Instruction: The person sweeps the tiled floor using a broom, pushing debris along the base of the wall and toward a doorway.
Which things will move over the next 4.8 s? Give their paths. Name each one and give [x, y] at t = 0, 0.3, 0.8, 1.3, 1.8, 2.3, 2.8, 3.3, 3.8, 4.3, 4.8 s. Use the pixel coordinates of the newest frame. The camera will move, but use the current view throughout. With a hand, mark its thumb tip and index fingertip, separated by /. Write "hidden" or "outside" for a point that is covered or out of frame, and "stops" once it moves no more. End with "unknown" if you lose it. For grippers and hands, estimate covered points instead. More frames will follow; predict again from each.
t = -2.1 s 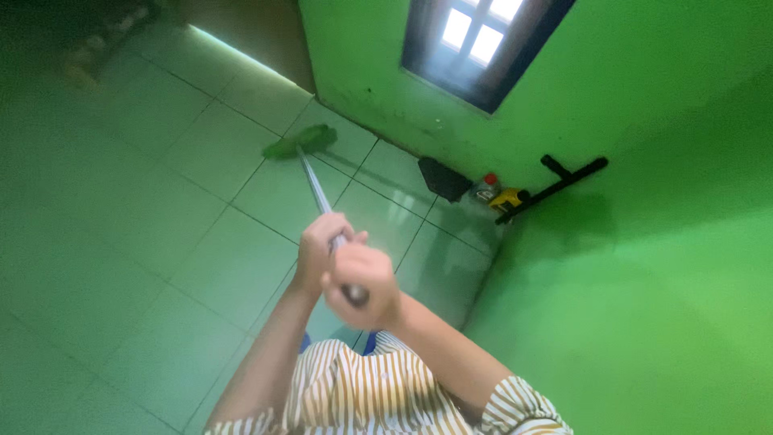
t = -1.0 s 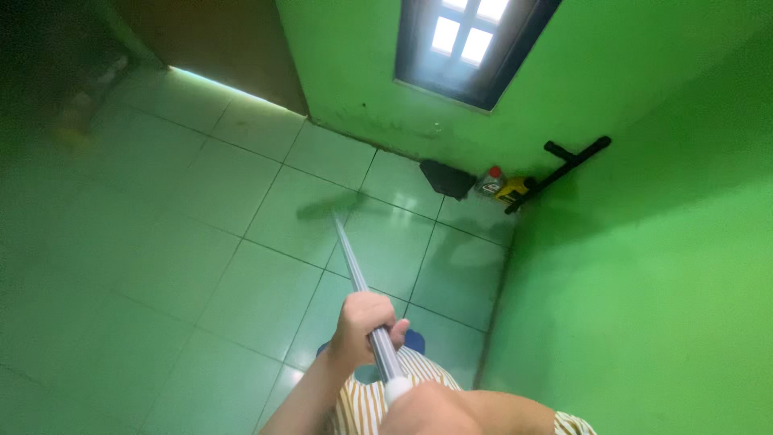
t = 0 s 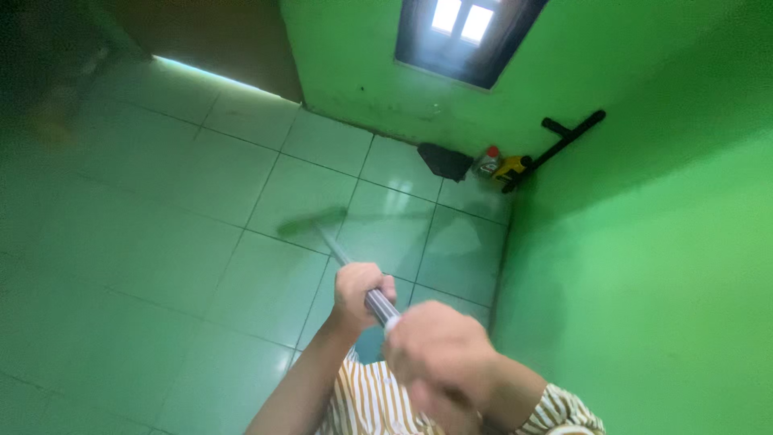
green broom with metal handle: [337, 251] [312, 246] [288, 217] [289, 217] [307, 240] [280, 192] [283, 258] [253, 195] [305, 231] [294, 230] [280, 220]
left hand: [390, 284]/[373, 294] [338, 281]/[334, 288] [343, 266]/[326, 272] [329, 255]/[320, 261] [376, 278]/[359, 285] [330, 240]/[320, 239] [332, 278]/[323, 284] [311, 234]/[296, 240] [325, 273]/[318, 272] [348, 276]/[337, 284] [323, 250]/[318, 260]
right hand: [416, 382]/[427, 390] [331, 357]/[354, 362] [314, 386]/[345, 383] [317, 303]/[321, 307] [369, 352]/[377, 354] [315, 272]/[326, 284] [304, 345]/[325, 348] [282, 278]/[300, 285] [286, 345]/[314, 351] [328, 362]/[351, 366] [304, 297]/[321, 305]

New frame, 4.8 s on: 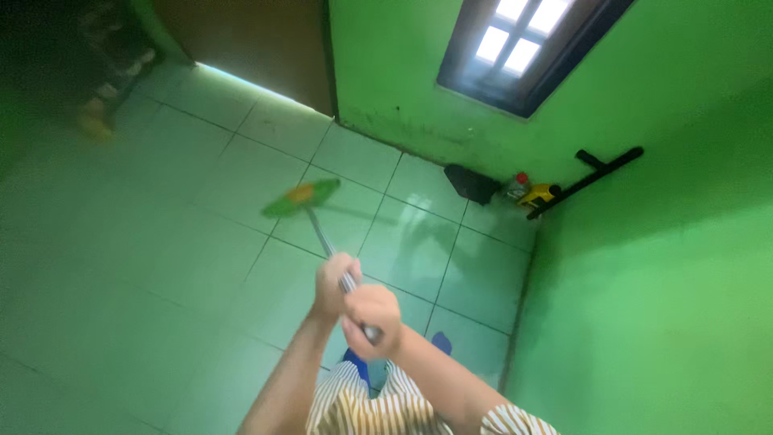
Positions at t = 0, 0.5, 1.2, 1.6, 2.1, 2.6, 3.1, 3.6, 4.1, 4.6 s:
green broom with metal handle: [321, 237] [335, 264] [303, 240] [299, 277] [291, 232] [307, 231] [322, 267] [311, 211] [316, 253] [312, 240]
left hand: [356, 268]/[350, 278] [377, 308]/[368, 316] [356, 290]/[344, 301] [320, 305]/[321, 313] [351, 283]/[335, 293] [350, 256]/[338, 268] [369, 309]/[351, 317] [352, 263]/[340, 262] [361, 300]/[348, 298] [372, 300]/[356, 315]
right hand: [346, 318]/[363, 327] [359, 423]/[387, 426] [343, 384]/[362, 387] [325, 396]/[325, 397] [332, 344]/[349, 365] [331, 298]/[340, 306] [325, 375]/[344, 382] [324, 303]/[329, 301] [343, 362]/[352, 366] [345, 372]/[370, 382]

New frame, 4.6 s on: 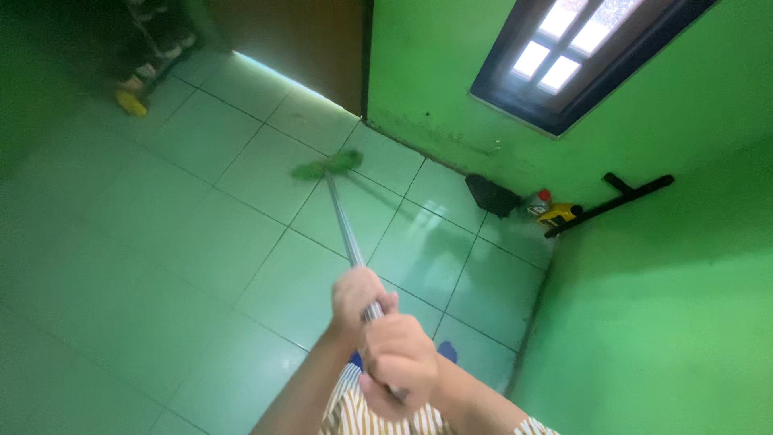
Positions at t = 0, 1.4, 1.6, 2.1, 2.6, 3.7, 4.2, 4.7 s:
green broom with metal handle: [344, 226] [332, 197] [338, 226] [325, 203] [328, 263] [324, 208] [352, 252] [343, 223]
left hand: [393, 292]/[376, 304] [362, 249]/[357, 248] [387, 275]/[368, 279] [363, 255]/[352, 257] [383, 312]/[371, 310] [365, 253]/[355, 254] [373, 292]/[367, 298] [387, 288]/[371, 290]
right hand: [367, 356]/[390, 368] [341, 283]/[354, 287] [360, 326]/[373, 334] [339, 293]/[342, 293] [364, 363]/[378, 355] [350, 292]/[354, 294] [341, 352]/[360, 360] [360, 352]/[383, 362]

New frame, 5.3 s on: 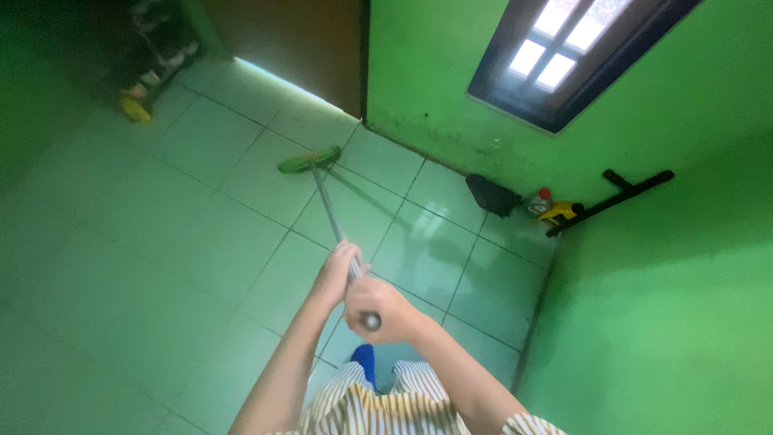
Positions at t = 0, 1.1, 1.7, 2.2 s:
green broom with metal handle: [329, 208] [357, 263] [340, 217] [330, 196]
left hand: [369, 264]/[357, 258] [412, 293]/[396, 303] [384, 268]/[370, 277] [360, 247]/[355, 243]
right hand: [348, 317]/[359, 315] [415, 356]/[417, 364] [378, 366]/[403, 372] [350, 284]/[357, 287]

